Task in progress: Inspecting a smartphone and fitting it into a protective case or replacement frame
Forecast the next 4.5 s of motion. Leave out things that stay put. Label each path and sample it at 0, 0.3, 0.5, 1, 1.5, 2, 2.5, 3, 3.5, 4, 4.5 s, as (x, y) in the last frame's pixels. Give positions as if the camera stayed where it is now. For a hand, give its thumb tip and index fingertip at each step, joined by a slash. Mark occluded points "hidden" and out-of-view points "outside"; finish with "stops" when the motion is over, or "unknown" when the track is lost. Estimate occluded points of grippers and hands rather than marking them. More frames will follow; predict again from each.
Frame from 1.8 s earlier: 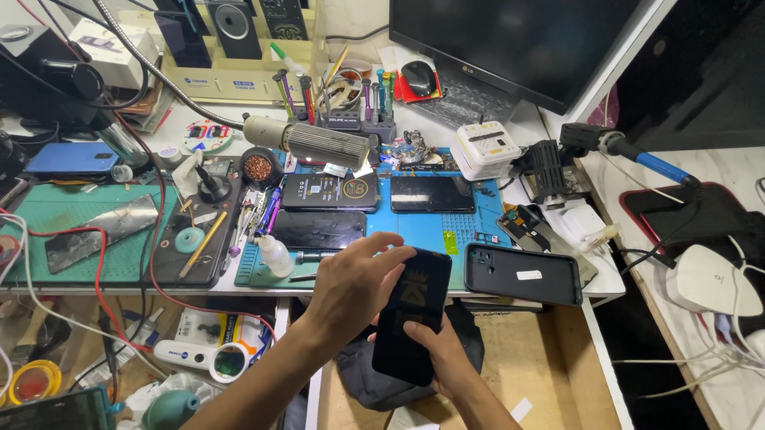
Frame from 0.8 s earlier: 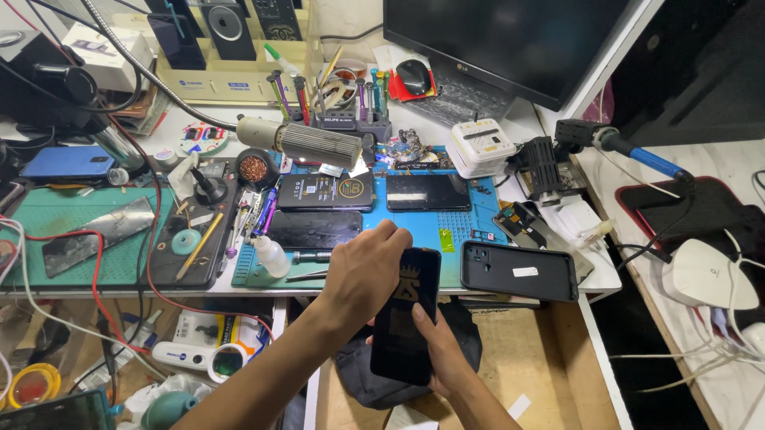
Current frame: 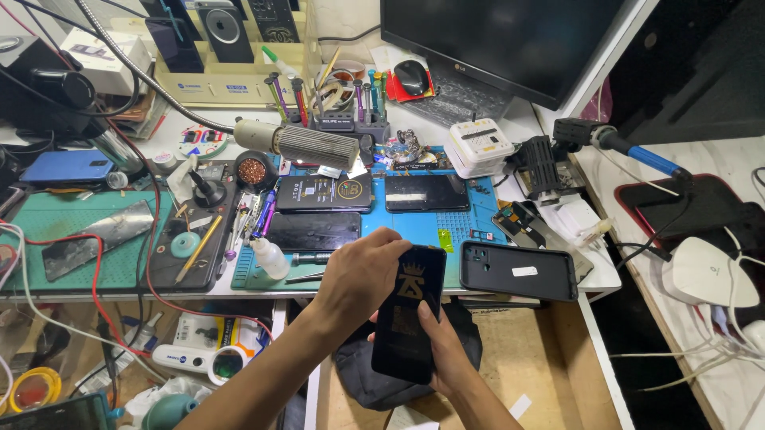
left hand: (394, 253)/(405, 253) (395, 253)/(401, 256) (390, 247)/(396, 249) (390, 242)/(396, 248) (392, 237)/(400, 246) (389, 237)/(393, 249) (392, 237)/(395, 249) (388, 238)/(397, 240) (382, 236)/(404, 219) (381, 236)/(404, 229) (376, 240)/(396, 236)
right hand: (420, 303)/(395, 295) (418, 306)/(393, 298) (426, 299)/(386, 298) (440, 293)/(382, 300) (438, 292)/(381, 305) (437, 292)/(380, 304) (439, 292)/(380, 301) (439, 291)/(380, 305) (432, 302)/(383, 289) stops

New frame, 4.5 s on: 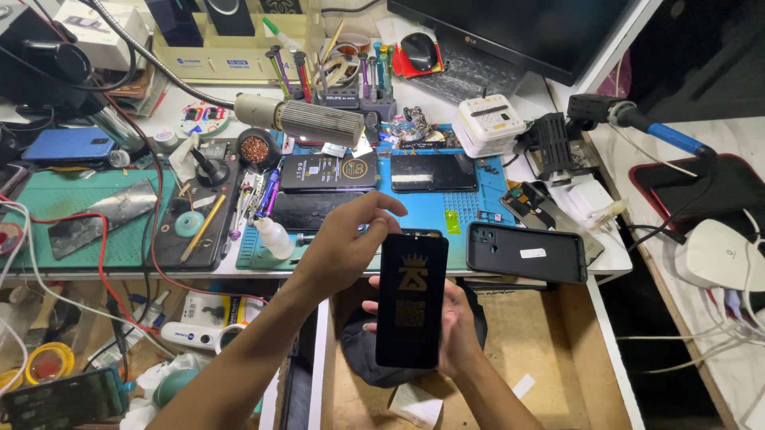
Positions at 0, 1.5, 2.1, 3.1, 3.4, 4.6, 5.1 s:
black smartphone with loose gold-logo screen: (411, 300) (399, 309) (427, 303) (403, 305) (396, 303) (348, 274) (345, 276)
left hand: (382, 220)/(402, 216) (360, 239)/(366, 234) (379, 280)/(377, 305) (388, 285)/(405, 288) (376, 282)/(391, 279) (328, 261)/(343, 262) (330, 299)/(320, 270)
right hand: (437, 282)/(387, 266) (445, 283)/(403, 275) (473, 276)/(437, 270) (451, 281)/(429, 245) (454, 273)/(438, 241) (402, 308)/(417, 333) (401, 303)/(395, 328)

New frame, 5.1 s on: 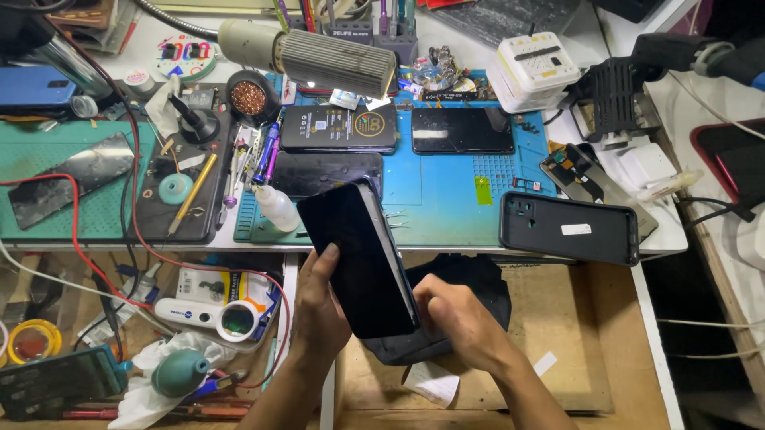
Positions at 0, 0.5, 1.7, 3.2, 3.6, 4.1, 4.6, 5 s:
black smartphone with loose gold-logo screen: (360, 259) (407, 297) (402, 290) (421, 293) (421, 301) stops
left hand: (341, 282)/(330, 249) (392, 275)/(409, 281) (391, 272)/(409, 274) (384, 258)/(363, 284) (376, 267)/(363, 294) (371, 261)/(360, 294) (375, 260)/(359, 292) (386, 275)/(360, 304)
right hand: (433, 299)/(418, 319) (436, 279)/(421, 255) (432, 285)/(427, 250) (448, 283)/(438, 253) (452, 291)/(442, 262) (461, 293)/(452, 264) (457, 286)/(447, 262) (451, 289)/(439, 264)

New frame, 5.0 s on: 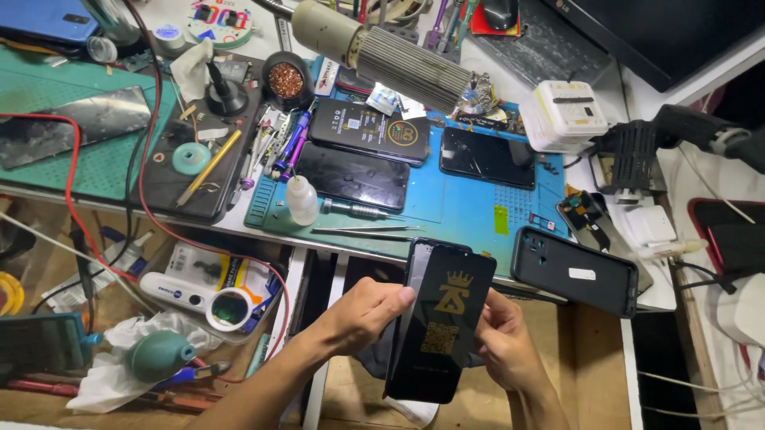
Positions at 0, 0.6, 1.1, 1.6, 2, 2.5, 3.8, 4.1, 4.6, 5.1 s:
black smartphone with loose gold-logo screen: (440, 322) (444, 317) (442, 318) (433, 310) (426, 315) (420, 314) (405, 303) (403, 300) (409, 311) (407, 319)
left hand: (410, 290)/(377, 316) (409, 288)/(378, 312) (410, 293)/(376, 314) (420, 291)/(430, 285) (416, 286)/(430, 285) (409, 284)/(425, 274) (388, 275)/(405, 263) (385, 274)/(401, 263) (392, 281)/(410, 266) (393, 280)/(414, 275)
right hand: (466, 314)/(456, 286) (471, 313)/(463, 288) (468, 310)/(458, 289) (455, 305)/(445, 283) (458, 304)/(502, 243) (452, 304)/(444, 276) (436, 326)/(464, 347) (437, 317)/(463, 345) (440, 323)/(457, 341) (448, 326)/(441, 342)

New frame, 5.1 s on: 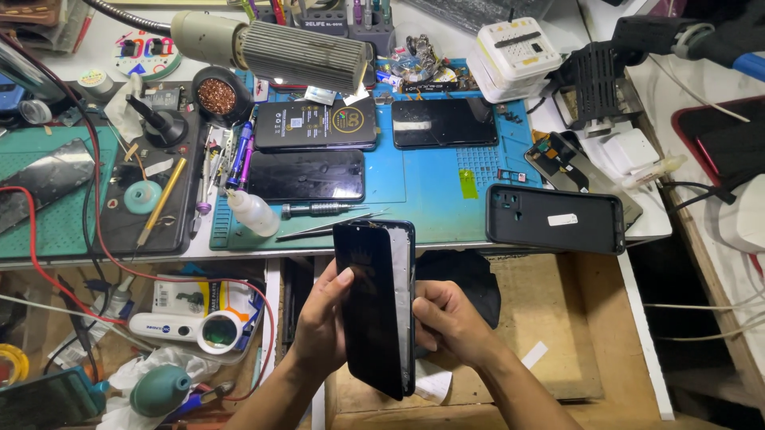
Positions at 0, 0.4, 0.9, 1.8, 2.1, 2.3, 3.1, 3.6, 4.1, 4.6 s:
black smartphone with loose gold-logo screen: (375, 307) (374, 306) (351, 281) (348, 275) (346, 274) (366, 287) (343, 272) (382, 294) (392, 301) (356, 279)
left hand: (350, 271)/(373, 262) (352, 274)/(372, 259) (320, 258)/(335, 240) (323, 252)/(338, 235) (321, 252)/(336, 232) (342, 261)/(363, 247) (315, 252)/(322, 239) (365, 268)/(386, 261) (389, 285)/(402, 273) (352, 259)/(357, 268)
right hand: (418, 305)/(419, 321) (410, 299)/(422, 319) (400, 313)/(408, 330) (392, 320)/(418, 334) (392, 316)/(420, 330) (399, 304)/(432, 320) (405, 299)/(414, 329) (414, 285)/(410, 285) (416, 276)/(440, 306) (443, 263)/(428, 253)

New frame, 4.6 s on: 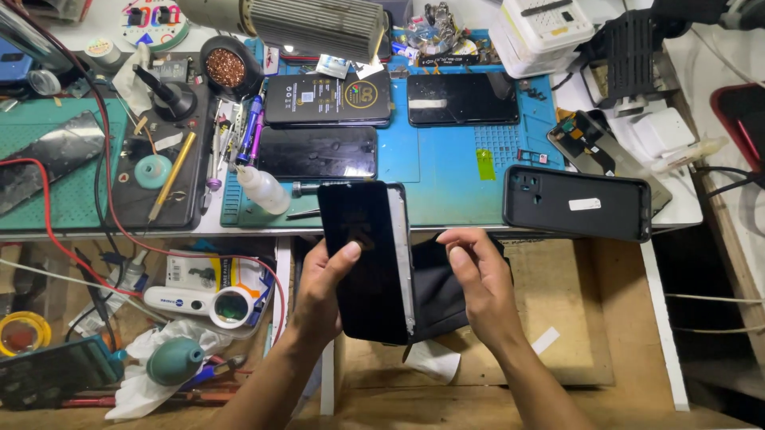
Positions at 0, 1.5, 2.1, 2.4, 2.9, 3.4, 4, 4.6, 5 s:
black smartphone with loose gold-logo screen: (366, 263) (317, 237) (320, 238) (321, 238) (323, 240) (364, 271) (404, 315) (395, 294) (385, 274)
left hand: (362, 242)/(367, 251) (291, 233)/(307, 209) (297, 232)/(306, 207) (296, 231)/(304, 209) (299, 233)/(306, 209) (348, 254)/(361, 246) (398, 302)/(406, 297) (389, 276)/(398, 275) (378, 257)/(387, 262)
right hand: (457, 248)/(441, 237) (371, 320)/(395, 328) (368, 308)/(400, 340) (355, 319)/(387, 335) (355, 318)/(375, 345) (455, 248)/(437, 266) (464, 262)/(479, 286) (480, 253)/(452, 244) (433, 281)/(387, 255)

